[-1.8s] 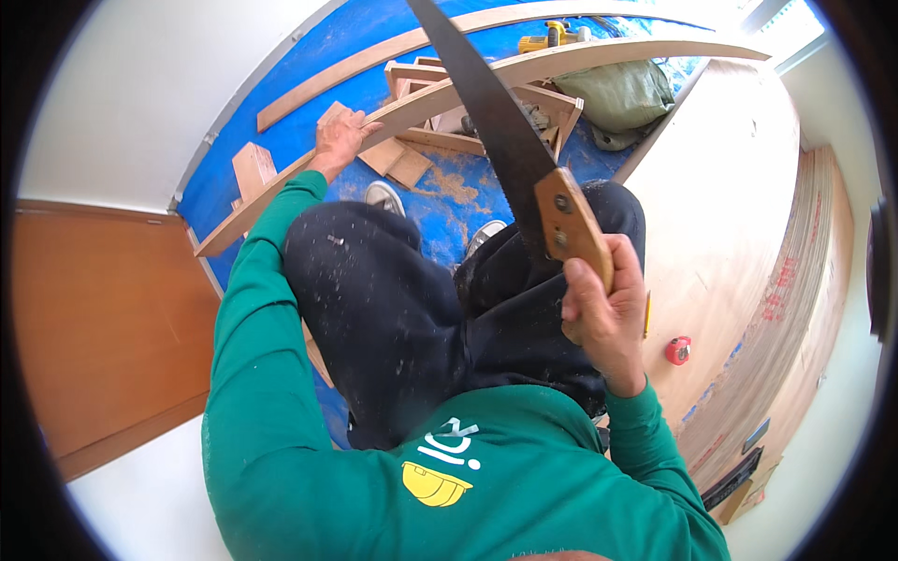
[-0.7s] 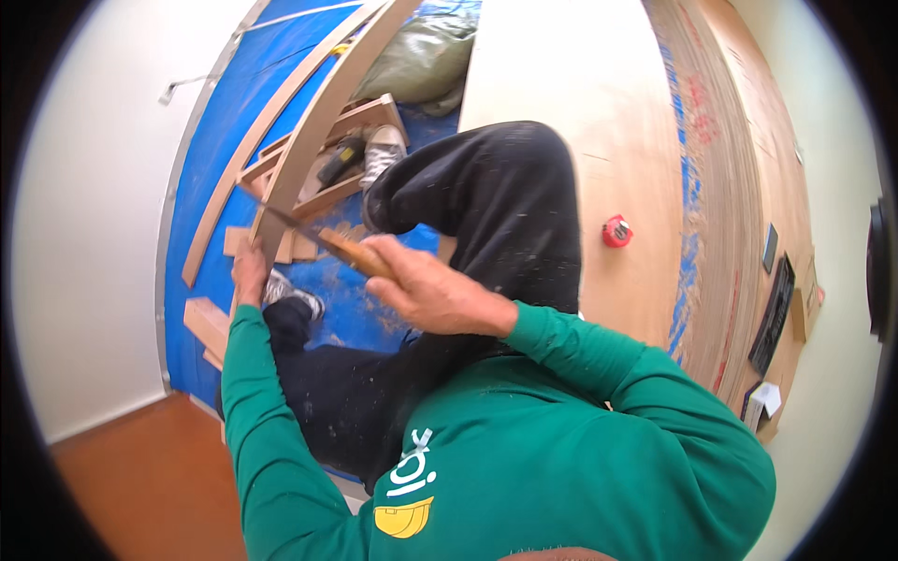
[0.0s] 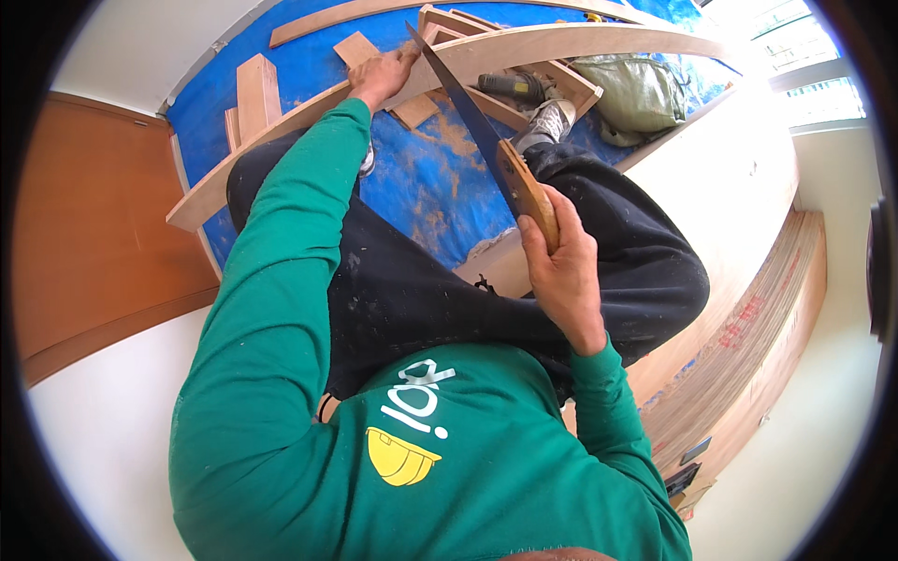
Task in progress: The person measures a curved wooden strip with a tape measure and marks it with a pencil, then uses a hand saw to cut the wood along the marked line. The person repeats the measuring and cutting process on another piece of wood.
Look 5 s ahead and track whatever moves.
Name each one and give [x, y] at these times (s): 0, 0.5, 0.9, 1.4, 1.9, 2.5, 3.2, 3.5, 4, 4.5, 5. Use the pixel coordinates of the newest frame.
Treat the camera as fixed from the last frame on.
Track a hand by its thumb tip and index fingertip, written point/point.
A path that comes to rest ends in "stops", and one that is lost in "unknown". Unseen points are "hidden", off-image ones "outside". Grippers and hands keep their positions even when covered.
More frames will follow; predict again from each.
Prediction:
hand saw with wooden handle: [491, 147] [497, 157] [507, 176] [507, 167] [462, 83] [461, 67] [445, 77] [493, 160] [456, 97] [427, 59] [434, 69]
left hand: [418, 50]/[399, 58] [416, 52]/[394, 60] [417, 54]/[395, 61] [417, 56]/[396, 64] [419, 65]/[404, 68] [442, 53]/[430, 52] [428, 62]/[417, 54] [421, 64]/[402, 60] stops
right hand: [525, 221]/[536, 186] [528, 236]/[539, 197] [541, 255]/[551, 216] [543, 240]/[549, 204] [505, 135]/[509, 115] [524, 95]/[530, 101] [498, 121]/[501, 112] [539, 246]/[548, 209] [495, 154]/[501, 130] [454, 94]/[464, 79] [465, 119]/[472, 95]

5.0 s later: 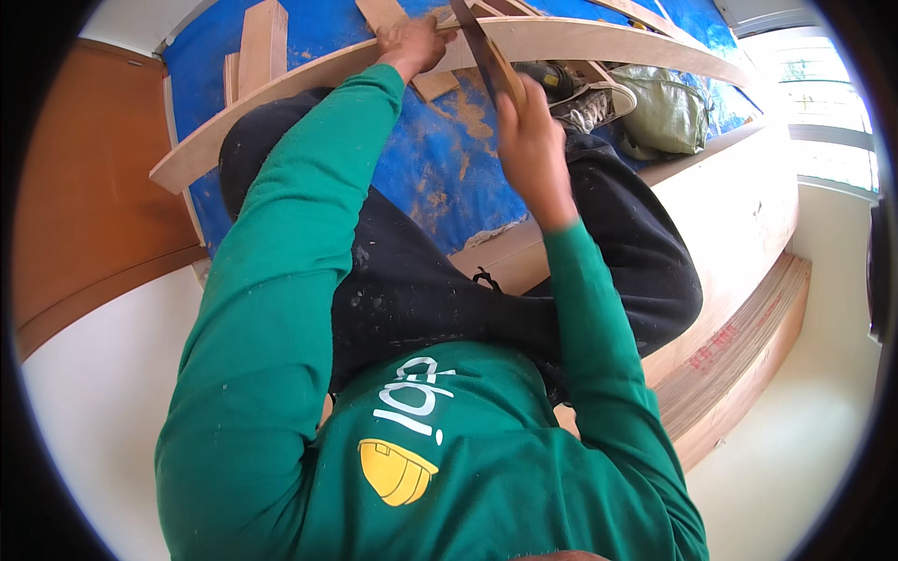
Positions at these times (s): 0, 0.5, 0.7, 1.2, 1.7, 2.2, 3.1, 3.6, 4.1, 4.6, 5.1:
hand saw with wooden handle: [483, 49] [521, 121] [476, 34] [485, 53] [528, 135] [546, 181] [472, 35] [486, 58] [522, 132] [537, 168] [516, 129]
right hand: [506, 113]/[518, 87] [545, 190]/[556, 157] [495, 80]/[512, 64] [517, 103]/[525, 84] [559, 208]/[573, 172] [572, 260]/[585, 221] [497, 74]/[507, 57] [517, 111]/[526, 88] [550, 202]/[565, 167] [567, 248]/[581, 211] [548, 210]/[560, 176]

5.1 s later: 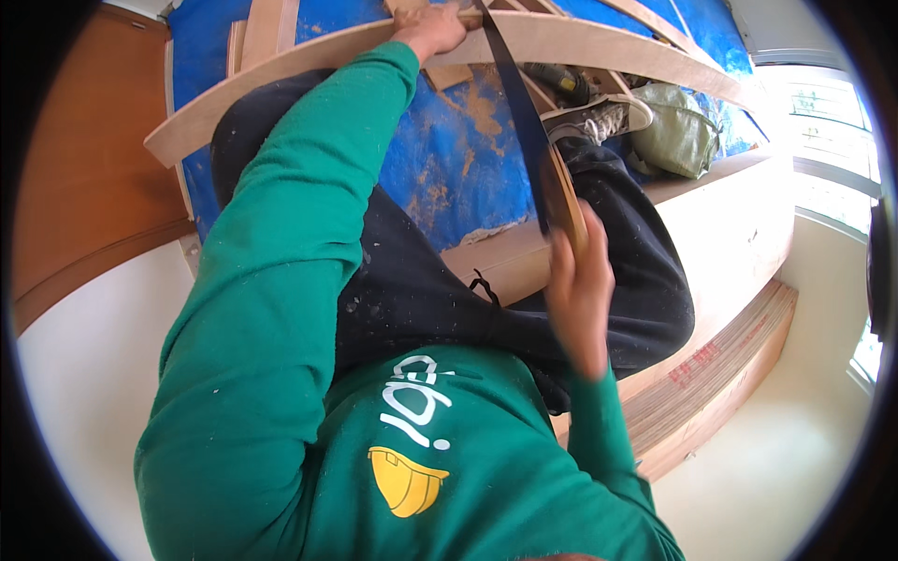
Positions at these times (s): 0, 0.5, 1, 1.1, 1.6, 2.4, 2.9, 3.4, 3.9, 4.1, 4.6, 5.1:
hand saw with wooden handle: [537, 140] [516, 75] [500, 41] [517, 82] [501, 38] [549, 174] [533, 123] [512, 67] [502, 36] [540, 152] [516, 75] [504, 41]
long plywood strip: [530, 36] [540, 38] [539, 39] [539, 37] [542, 39] [530, 37] [537, 38] [543, 38] [544, 39] [537, 39] [545, 39] [549, 39]
right hand: [560, 228]/[575, 195] [538, 146]/[549, 120] [514, 87]/[527, 69] [539, 156]/[553, 128] [521, 91]/[531, 75] [565, 253]/[583, 219] [552, 204]/[568, 173] [530, 131]/[543, 109] [513, 78]/[526, 64] [559, 229]/[575, 197] [533, 139]/[546, 115] [509, 75]/[524, 59]

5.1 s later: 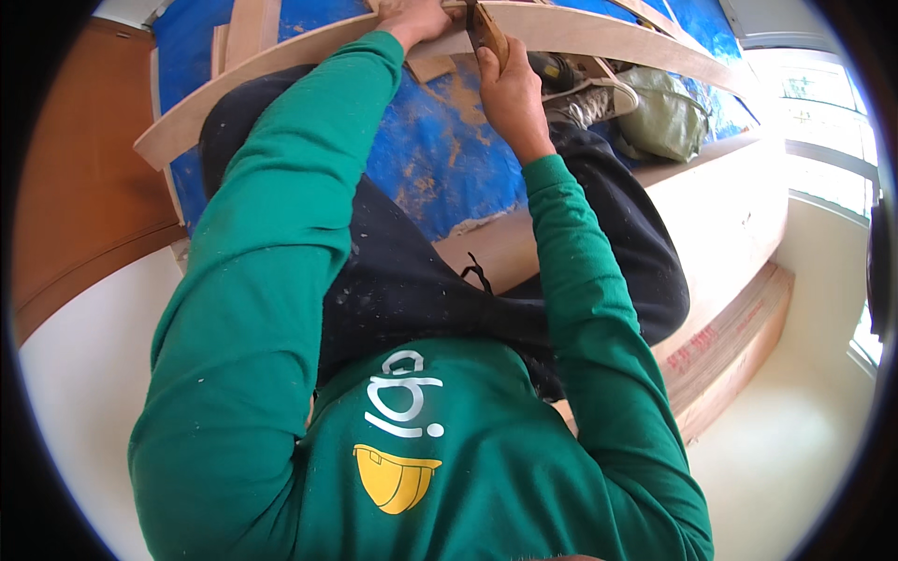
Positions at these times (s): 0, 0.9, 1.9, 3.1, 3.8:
hand saw with wooden handle: [483, 28] [539, 179] [502, 79] [508, 89] [545, 180]
right hand: [489, 62]/[504, 46] [561, 261]/[577, 223] [521, 140]/[536, 113] [531, 151]/[545, 124] [566, 261]/[582, 226]

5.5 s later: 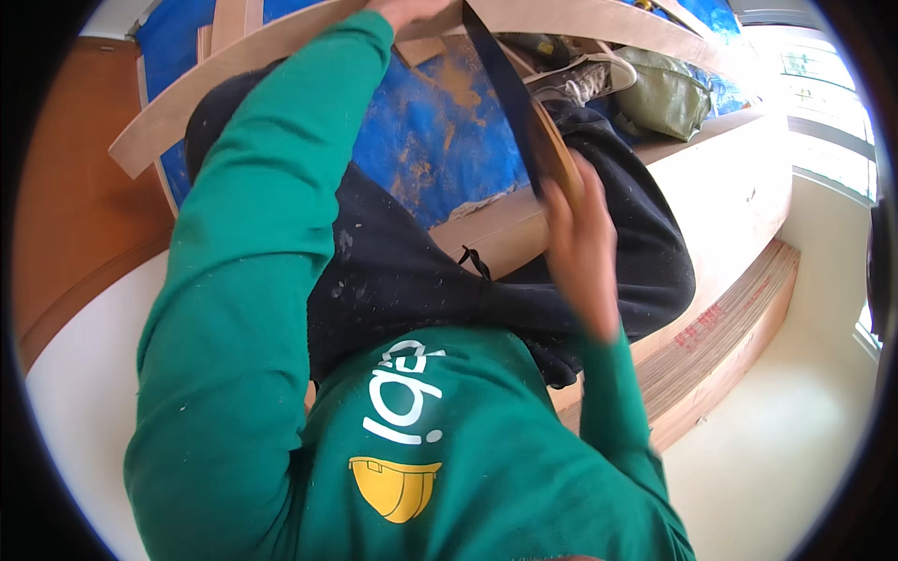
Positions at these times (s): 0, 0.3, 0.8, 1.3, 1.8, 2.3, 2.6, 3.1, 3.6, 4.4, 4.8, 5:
hand saw with wooden handle: [522, 112] [485, 34] [510, 86] [485, 22] [481, 20] [496, 56] [523, 111] [490, 36] [482, 20] [514, 101] [485, 51] [521, 90]
long plywood strip: [515, 14] [522, 11] [513, 11] [526, 3] [517, 2] [512, 3] [518, 3] [523, 5] [525, 3] [533, 1] [541, 4] [614, 24]
left hand: outside outside outside [420, 36]/outside [415, 33]/outside [420, 35]/outside [419, 34]/outside [416, 35]/outside [416, 32]/outside [416, 32]/outside [415, 32]/outside [409, 22]/outside
right hand: [537, 137]/[544, 115] [504, 86]/[514, 69] [531, 132]/[544, 105] [497, 61]/[511, 49] [497, 61]/[510, 46] [517, 108]/[530, 86] [550, 183]/[561, 150] [513, 91]/[525, 70] [498, 60]/[509, 43] [536, 173]/[551, 139] [491, 85]/[503, 72] [554, 170]/[565, 143]

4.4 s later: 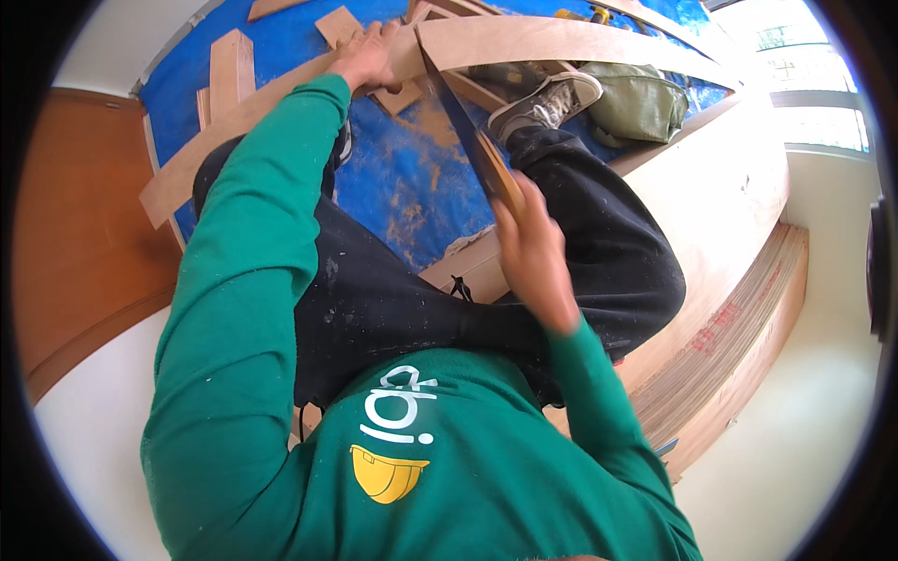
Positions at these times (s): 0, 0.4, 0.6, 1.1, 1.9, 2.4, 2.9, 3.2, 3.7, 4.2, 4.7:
hand saw with wooden handle: [473, 140] [445, 98] [477, 130] [716, 298] [659, 313] [666, 312] stops
long plywood strip: [491, 39] [499, 40] [569, 44] [569, 44] [569, 44] [569, 44] [606, 45] [558, 27] [458, 62] [453, 69] [504, 51]
short plywood offcut: hidden hidden [255, 114] [150, 253] [259, 87] [310, 88] stops
red tape measure: hidden hidden hidden [616, 351] [616, 351] [616, 351] [613, 342] [631, 352] [715, 219] [423, 118] [361, 123]
left hand: [391, 86]/[394, 24] [389, 87]/[395, 25] [383, 78]/[381, 14] [294, 0]/outside [246, 78]/[238, 73] [297, 55]/[288, 34] [456, 73]/[472, 9] [380, 68]/outside [208, 193]/[198, 140] [317, 102]/[328, 95] [360, 120]/[370, 107]
right hand: [500, 204]/[511, 170] [454, 129]/[465, 115] [516, 199]/[525, 171] [695, 357]/[697, 347] [618, 347]/[643, 338] [604, 351]/[626, 346] [594, 329]/[621, 337] [619, 337]/[621, 338] [726, 203]/[713, 180] [413, 131]/[432, 111] [351, 148]/[378, 115]

